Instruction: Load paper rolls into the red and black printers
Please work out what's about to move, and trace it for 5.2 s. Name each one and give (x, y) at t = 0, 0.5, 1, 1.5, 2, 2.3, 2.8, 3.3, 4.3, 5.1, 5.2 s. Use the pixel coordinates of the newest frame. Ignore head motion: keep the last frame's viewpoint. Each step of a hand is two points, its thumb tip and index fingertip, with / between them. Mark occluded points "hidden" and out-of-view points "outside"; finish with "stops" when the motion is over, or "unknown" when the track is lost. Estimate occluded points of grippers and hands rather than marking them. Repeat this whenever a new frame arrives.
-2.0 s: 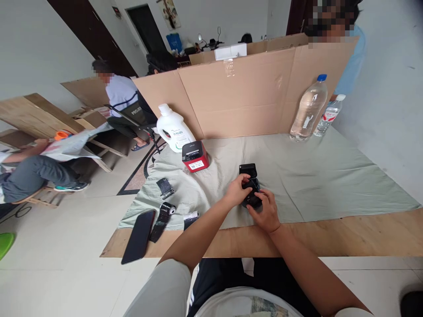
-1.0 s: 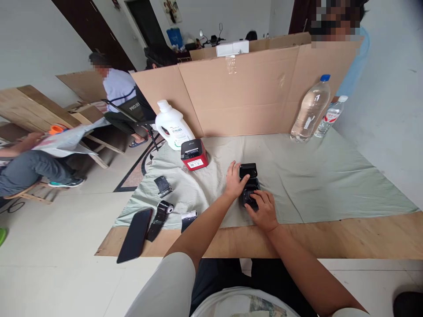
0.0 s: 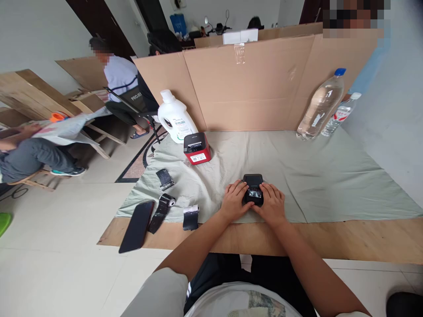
small black printer: (252, 190) (252, 188) (280, 161) (311, 159) stops
red printer with black lid: (197, 148) (197, 148) (197, 148) (197, 148) (196, 147) (223, 149) (253, 177) stops
left hand: (253, 202)/(250, 187) (242, 195)/(239, 182) (252, 209)/(253, 193) (217, 175)/(219, 170) (183, 144)/(189, 143) (211, 150)/(208, 143) (242, 180)/(237, 171) (239, 181)/(243, 166) (243, 175)/(242, 158) (254, 176)/(256, 169) (241, 176)/(245, 170)
right hand: (251, 200)/(259, 185) (248, 200)/(261, 179) (274, 170)/(288, 157) (280, 154)/(292, 143) unknown

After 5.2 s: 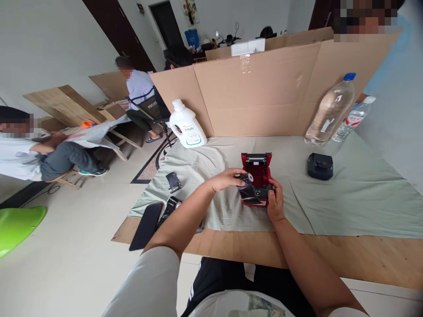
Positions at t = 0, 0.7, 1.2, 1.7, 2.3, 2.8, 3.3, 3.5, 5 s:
black paper roll: hidden (172, 183) (238, 202) (252, 186) (254, 183) (257, 182) (256, 183) (254, 183) hidden
black paper roll with white streaks: (247, 180) (198, 194) stops
left hand: (244, 183)/(249, 177) (180, 191)/(180, 184) (237, 198)/(246, 188) (256, 180)/(258, 176) (254, 181)/(259, 177) (251, 181)/(256, 177) (252, 180)/(258, 181) (244, 165)/(249, 160) (245, 189)/(242, 177)
right hand: (271, 191)/(269, 181) (270, 190)/(269, 181) (261, 193)/(270, 180) (258, 198)/(256, 192) (263, 196)/(258, 191) (263, 197)/(258, 192) (261, 196)/(257, 191) (254, 199)/(255, 194) (255, 194)/(269, 180)

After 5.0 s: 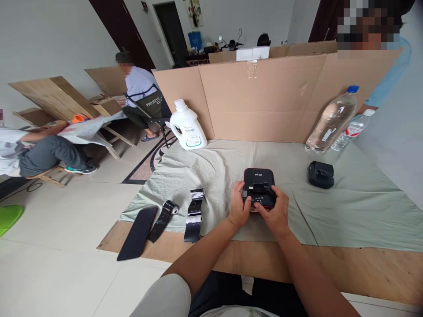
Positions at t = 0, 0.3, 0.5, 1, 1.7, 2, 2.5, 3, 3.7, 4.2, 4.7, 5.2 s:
small black printer: (321, 174) (321, 174) (321, 174) (321, 174) (314, 176) (276, 190) (257, 201) (257, 203) (258, 203) (258, 204) (258, 203) (259, 199)
red printer with black lid: (259, 189) (251, 185) (230, 165) (207, 163) stops
left hand: (248, 196)/(245, 183) (243, 192)/(242, 182) (220, 170)/(220, 162) (194, 164)/(196, 162) (258, 215)/(260, 202) (254, 214)/(257, 201) (246, 207)/(251, 194) (248, 196)/(248, 186) (248, 199)/(254, 183) (247, 201)/(254, 185) (247, 201)/(252, 186) (253, 193)/(259, 192)
right hand: (258, 201)/(273, 188) (250, 201)/(261, 186) (227, 178)/(237, 165) unknown

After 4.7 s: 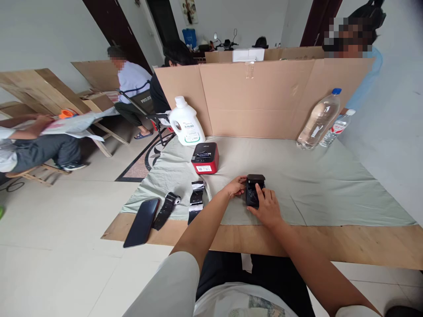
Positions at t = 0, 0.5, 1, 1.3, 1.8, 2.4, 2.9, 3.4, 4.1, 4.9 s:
small black printer: (255, 191) (257, 188) (258, 187) (257, 189) (256, 188) (256, 188) (259, 186) stops
black paper roll: hidden (257, 184) (259, 186) (258, 185) (210, 213) stops
black and white paper roll: (195, 212) (195, 212) (195, 212) (195, 212) (195, 212) (197, 215) (214, 229) (259, 185) stops
left hand: (245, 190)/(249, 177) (251, 183)/(255, 182) (262, 188)/(263, 184) (254, 183)/(253, 178) (215, 207)/(213, 202) (195, 212)/(200, 207) (212, 231)/(219, 222) (256, 186)/(258, 181) (257, 185)/(258, 183) (252, 170)/(255, 165)
right hand: (248, 203)/(256, 185) (263, 197)/(268, 182) (267, 195)/(267, 185) (260, 200)/(264, 185) (260, 199)/(264, 186) (261, 199)/(264, 187) (258, 199)/(263, 186) (262, 199)/(259, 195) stops

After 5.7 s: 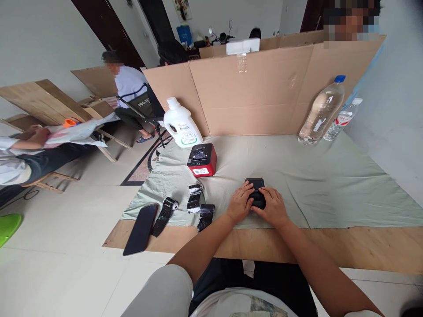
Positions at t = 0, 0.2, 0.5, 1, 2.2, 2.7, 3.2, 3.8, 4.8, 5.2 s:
small black printer: (255, 193) (253, 193) (255, 188) (308, 159) (312, 163) stops
red printer with black lid: (202, 160) (202, 160) (202, 160) (202, 160) (235, 152) (257, 183) (257, 188) stops
left hand: (252, 199)/(256, 191) (237, 191)/(239, 182) (245, 195)/(244, 185) (257, 208)/(258, 194) (224, 151)/(224, 147) (244, 184)/(241, 177) (244, 190)/(241, 179) (244, 194)/(245, 174) (258, 182)/(258, 180) (261, 186)/(257, 185)
right hand: (252, 205)/(258, 190) (246, 202)/(260, 185) (248, 196)/(259, 178) (301, 164)/(317, 155) (239, 166)/(244, 150) (264, 202)/(272, 183) (272, 188)/(265, 182) (263, 197)/(265, 191) (272, 199)/(268, 188) (271, 200)/(267, 189)

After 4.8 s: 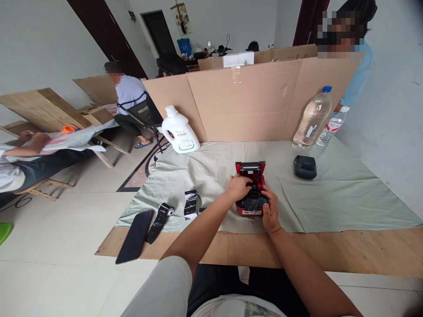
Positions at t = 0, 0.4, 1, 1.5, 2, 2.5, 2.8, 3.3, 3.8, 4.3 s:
black paper roll: (251, 188) (251, 190) (251, 188) (180, 183) (183, 185) (187, 187) stops
black paper roll with white streaks: (191, 203) (191, 203) (191, 203) (191, 203) (191, 203) (193, 205) (203, 188) (256, 206) (250, 193) (250, 191)
left hand: (253, 187)/(252, 184) (256, 191)/(252, 189) (250, 193)/(253, 186) (184, 179)/(182, 174) (189, 191)/(194, 187) (194, 202)/(200, 196) (206, 183)/(213, 181) (255, 205)/(262, 197) (249, 192)/(253, 187) (248, 187)/(252, 187)
right hand: (266, 204)/(262, 193) (265, 204)/(260, 193) (262, 205)/(259, 193) (262, 204)/(259, 193) (261, 204)/(259, 193) (261, 204)/(258, 194) (261, 204)/(258, 194) (254, 208)/(264, 191) (254, 210)/(253, 201) (252, 210)/(252, 203)

